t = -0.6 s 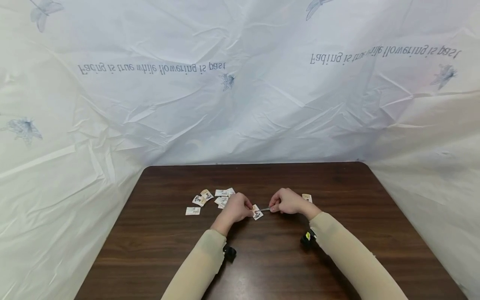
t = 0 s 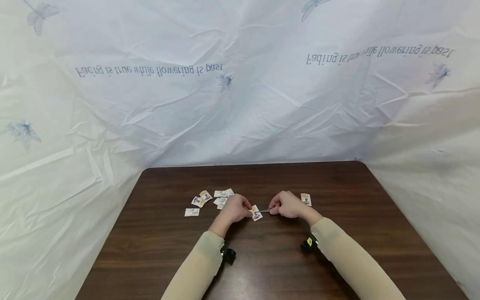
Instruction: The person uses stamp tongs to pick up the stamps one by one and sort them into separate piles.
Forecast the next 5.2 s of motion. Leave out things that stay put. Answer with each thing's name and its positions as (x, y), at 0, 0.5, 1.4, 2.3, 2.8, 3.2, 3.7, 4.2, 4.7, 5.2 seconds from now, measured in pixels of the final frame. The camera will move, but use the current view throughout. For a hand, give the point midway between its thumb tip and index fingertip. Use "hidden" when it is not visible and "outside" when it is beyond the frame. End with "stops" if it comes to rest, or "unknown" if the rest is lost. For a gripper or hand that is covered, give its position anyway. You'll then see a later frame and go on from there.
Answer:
metal stamp tongs: (265, 211) (281, 205) (315, 203) (323, 204) (323, 204) (323, 206) (323, 205) (324, 206) (325, 205) (296, 193)
cream postage stamp with dark figure: (256, 213) (269, 203) (305, 198) (312, 198) stops
left hand: (254, 214) (266, 207) (301, 207) (251, 207) (208, 202) (203, 199) stops
right hand: (272, 213) (287, 209) (321, 208) (330, 209) (331, 211) (331, 212) (331, 211) (334, 212) (334, 212) (304, 199)

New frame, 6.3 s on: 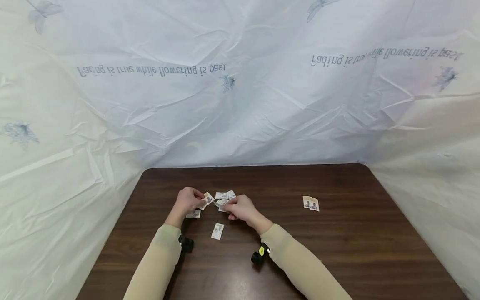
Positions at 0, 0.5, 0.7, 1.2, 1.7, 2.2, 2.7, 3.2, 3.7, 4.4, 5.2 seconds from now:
cream postage stamp with dark figure: (209, 197) (209, 197) (208, 197) (209, 197) (209, 197) (209, 197) (208, 197) (208, 197) (208, 197) (208, 197) (217, 192)
left hand: (205, 202) (204, 202) (204, 202) (204, 202) (204, 202) (204, 202) (205, 201) (205, 202) (204, 201) (205, 202) (209, 193)
right hand: (222, 210) (221, 209) (221, 208) (219, 207) (219, 208) (219, 208) (217, 204) (218, 205) (217, 205) (217, 205) (229, 202)

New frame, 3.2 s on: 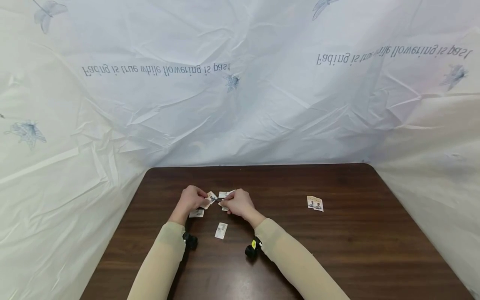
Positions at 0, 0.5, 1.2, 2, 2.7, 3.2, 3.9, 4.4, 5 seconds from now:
metal stamp tongs: (220, 199) (220, 199) (220, 199) (229, 198) (271, 218) (271, 221) (273, 214) stops
cream postage stamp with dark figure: (211, 197) (212, 197) (212, 196) (221, 192) (263, 209) stops
left hand: (208, 201) (208, 201) (208, 201) (213, 192) (259, 210) (261, 214) stops
right hand: (221, 205) (220, 204) (220, 205) (232, 201) (276, 222) (276, 225) (278, 218) (280, 214) (280, 215)

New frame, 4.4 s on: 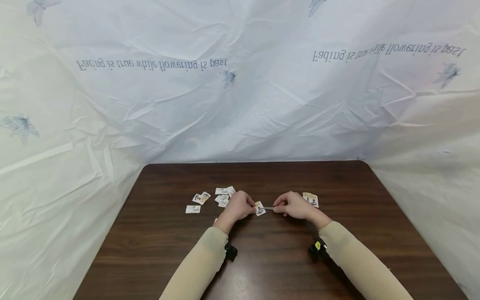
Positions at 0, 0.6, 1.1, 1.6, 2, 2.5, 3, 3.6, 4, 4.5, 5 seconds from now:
metal stamp tongs: (269, 208) (269, 208) (269, 208) (270, 207) (277, 208) (279, 209) (282, 210) stops
cream postage stamp with dark figure: (259, 208) (260, 208) (259, 207) (260, 207) (265, 206) (268, 206) (271, 207) stops
left hand: (257, 211) (258, 211) (257, 211) (256, 212) (257, 213) (252, 209) (220, 202) (198, 196) (198, 198) stops
right hand: (275, 210) (276, 211) (276, 211) (277, 211) (283, 211) (286, 213) (289, 214) stops

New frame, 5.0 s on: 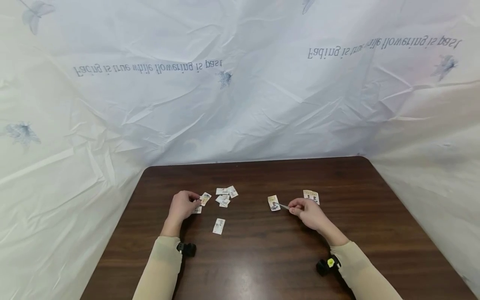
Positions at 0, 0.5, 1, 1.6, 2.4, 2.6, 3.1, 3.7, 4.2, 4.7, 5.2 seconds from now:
metal stamp tongs: (285, 207) (298, 207) (321, 210) (332, 211) (333, 213) (334, 213) (336, 213) (335, 211) (332, 201) (297, 198) (260, 202)
cream postage stamp with dark figure: (274, 203) (287, 203) (308, 203) (320, 205) stops
right hand: (292, 211) (305, 212) (328, 214) (340, 216) (342, 217) (344, 219) (345, 219) (347, 217) (342, 208) (305, 204) (266, 207)

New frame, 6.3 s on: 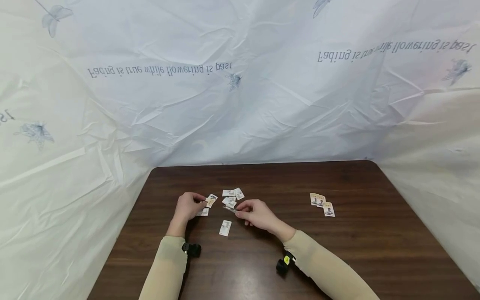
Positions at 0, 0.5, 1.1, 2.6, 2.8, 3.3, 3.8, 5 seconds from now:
metal stamp tongs: (232, 210) (225, 210) (219, 209) (217, 208) (216, 208) (217, 208) (217, 207) (267, 211)
white and orange postage stamp: (211, 201) (211, 201) (211, 200) (211, 200) (211, 200) (212, 200) (212, 200) (253, 210)
left hand: (205, 203) (205, 203) (206, 203) (205, 203) (206, 203) (205, 203) (205, 203) (246, 206)
right hand: (236, 214) (229, 213) (223, 213) (220, 213) (220, 213) (219, 212) (219, 212) (276, 213)

